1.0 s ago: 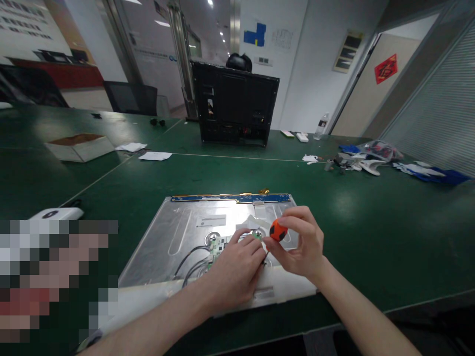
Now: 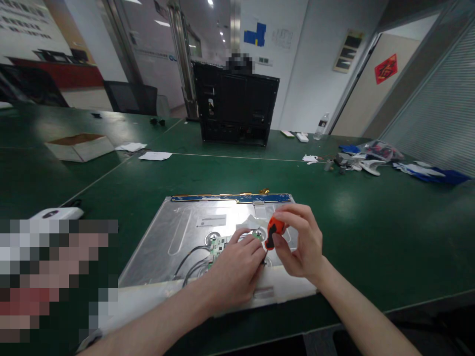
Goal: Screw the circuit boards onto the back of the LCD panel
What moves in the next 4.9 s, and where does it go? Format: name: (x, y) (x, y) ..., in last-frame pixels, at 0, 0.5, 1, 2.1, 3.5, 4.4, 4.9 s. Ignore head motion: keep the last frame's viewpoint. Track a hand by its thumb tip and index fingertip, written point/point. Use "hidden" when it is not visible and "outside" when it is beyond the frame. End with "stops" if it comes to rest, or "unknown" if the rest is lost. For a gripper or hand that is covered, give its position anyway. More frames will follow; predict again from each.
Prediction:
orange and black screwdriver: (274, 232) (274, 233) (276, 234) (277, 242) (278, 236) (285, 239) (283, 237)
right hand: (278, 237)/(275, 219) (277, 241)/(276, 219) (271, 240)/(278, 224) (277, 249)/(276, 231) (266, 242)/(273, 223) (277, 244)/(288, 223) (275, 244)/(285, 223)

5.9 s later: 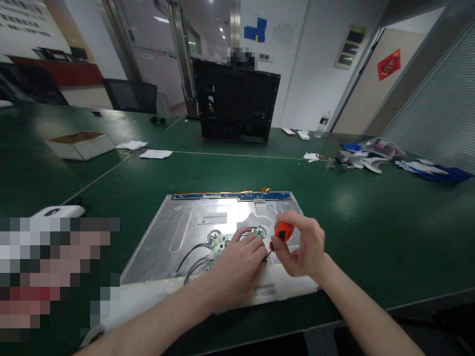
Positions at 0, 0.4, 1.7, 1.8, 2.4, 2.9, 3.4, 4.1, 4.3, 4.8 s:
orange and black screwdriver: (281, 233) (283, 236) (295, 234) (295, 241) (291, 248) (307, 230) (321, 232) (346, 225) (348, 216) (331, 214)
silver LCD panel: (217, 244) (217, 244) (226, 247) (226, 248) (234, 247) (278, 244) (295, 243) (314, 233) (319, 229) (332, 226)
left hand: (262, 263)/(268, 261) (262, 261)/(268, 261) (158, 274)/(171, 246) (155, 280)/(168, 249) (171, 283)/(176, 250) (236, 284)/(228, 245) (265, 287)/(249, 242) (295, 275)/(272, 233) (306, 271)/(280, 231) (326, 258)/(297, 225)
right hand: (277, 239)/(276, 222) (277, 239)/(279, 223) (294, 233)/(292, 236) (293, 241)/(292, 246) (291, 248)/(288, 248) (299, 226)/(303, 234) (322, 231)/(317, 234) (341, 223)/(337, 223) (343, 214)/(341, 215) (319, 215)/(320, 219)

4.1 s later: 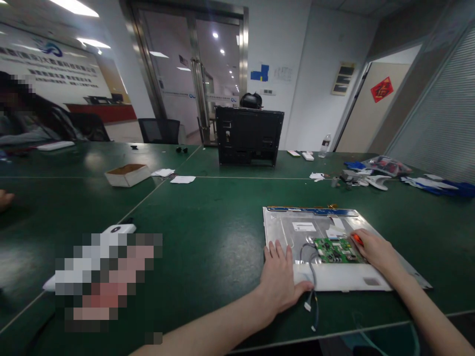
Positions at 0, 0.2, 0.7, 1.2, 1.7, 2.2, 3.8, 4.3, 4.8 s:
orange and black screwdriver: (357, 239) (358, 231) (341, 229) (346, 227) (345, 224) (371, 243) hidden hidden (389, 240)
silver LCD panel: (327, 245) (330, 242) (342, 238) (351, 236) (351, 236) (352, 235) hidden hidden (417, 232)
left hand: (313, 284)/(288, 246) (323, 280)/(295, 244) (339, 268)/(311, 239) (338, 279)/(320, 243) (335, 279)/(321, 245) (332, 284)/(323, 248) (325, 286)/(308, 259) (282, 303)/(279, 270) (266, 306)/(272, 272)
right hand: (352, 237)/(349, 238) (353, 229)/(351, 230) (330, 229)/(332, 233) (339, 227)/(341, 231) (339, 225)/(338, 227) (357, 247)/(356, 247) unknown

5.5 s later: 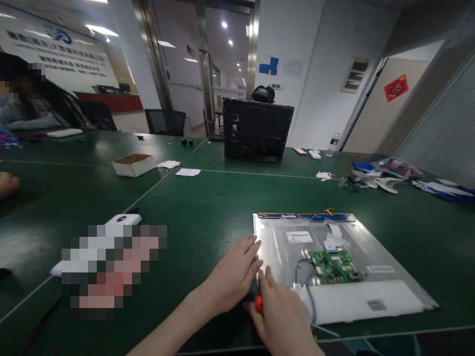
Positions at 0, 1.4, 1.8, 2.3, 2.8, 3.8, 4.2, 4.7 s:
orange and black screwdriver: (259, 304) (318, 295) (309, 304) (301, 267) (289, 249) (247, 240) (257, 242) (297, 299)
silver LCD panel: (324, 261) (250, 276) stops
green circuit board: (335, 267) (335, 267) (335, 267) (335, 267) (335, 267) (335, 267) (335, 267) (259, 280)
left hand: (260, 262)/(264, 245) (209, 264)/(213, 248) (214, 278)/(221, 274) (216, 271)/(218, 282) (229, 269)/(229, 275) (233, 242)/(234, 246) (230, 248)/(232, 246) (226, 275)/(235, 271)
right hand: (256, 305)/(260, 273) (312, 285)/(306, 272) (303, 297)/(295, 297) (299, 266)/(289, 263) (291, 249)/(285, 250) (250, 244)/(245, 243) (253, 247)/(248, 243) (293, 287)/(281, 281)

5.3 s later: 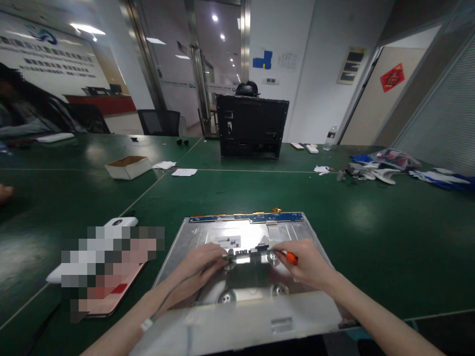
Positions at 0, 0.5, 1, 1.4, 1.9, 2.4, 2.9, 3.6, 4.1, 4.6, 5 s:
orange and black screwdriver: (292, 259) (312, 259) (318, 261) (305, 270) (301, 261) (308, 231) (273, 216) (279, 225) (280, 226) (279, 226) (277, 215)
green circuit board: (250, 254) (250, 267) (252, 277) (255, 278) (255, 269) (251, 271) stops
left hand: (225, 260)/(228, 269) (221, 268)/(235, 263) (223, 288)/(237, 268) (226, 300)/(238, 266) (226, 282)/(238, 258) (227, 274)/(237, 251) (227, 228)/(231, 234) (228, 246)/(227, 249) (230, 257)/(232, 258) stops
right hand: (278, 256)/(271, 260) (285, 269)/(274, 268) (286, 282)/(276, 276) (293, 264)/(287, 251) (291, 255)/(284, 247) (296, 229)/(283, 225) (276, 199)/(267, 213) (279, 205)/(270, 220) (278, 206)/(269, 221) (278, 206)/(270, 219) (280, 196)/(277, 214)

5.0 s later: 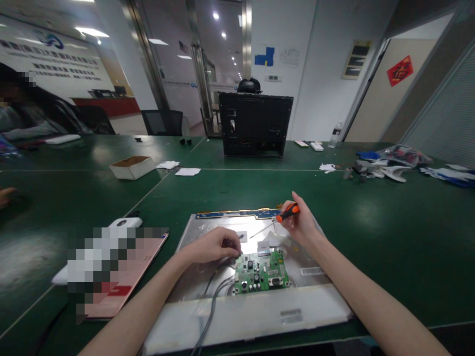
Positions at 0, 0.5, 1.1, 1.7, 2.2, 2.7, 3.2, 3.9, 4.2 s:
orange and black screwdriver: (285, 215) (261, 200) (251, 221) (248, 224) (245, 226) (243, 223) stops
right hand: (287, 195)/(285, 213) (253, 199)/(253, 200) (243, 228)/(250, 203) (241, 230)/(247, 205) (238, 234)/(242, 208) (241, 237)/(242, 204) (240, 234)/(243, 207) stops

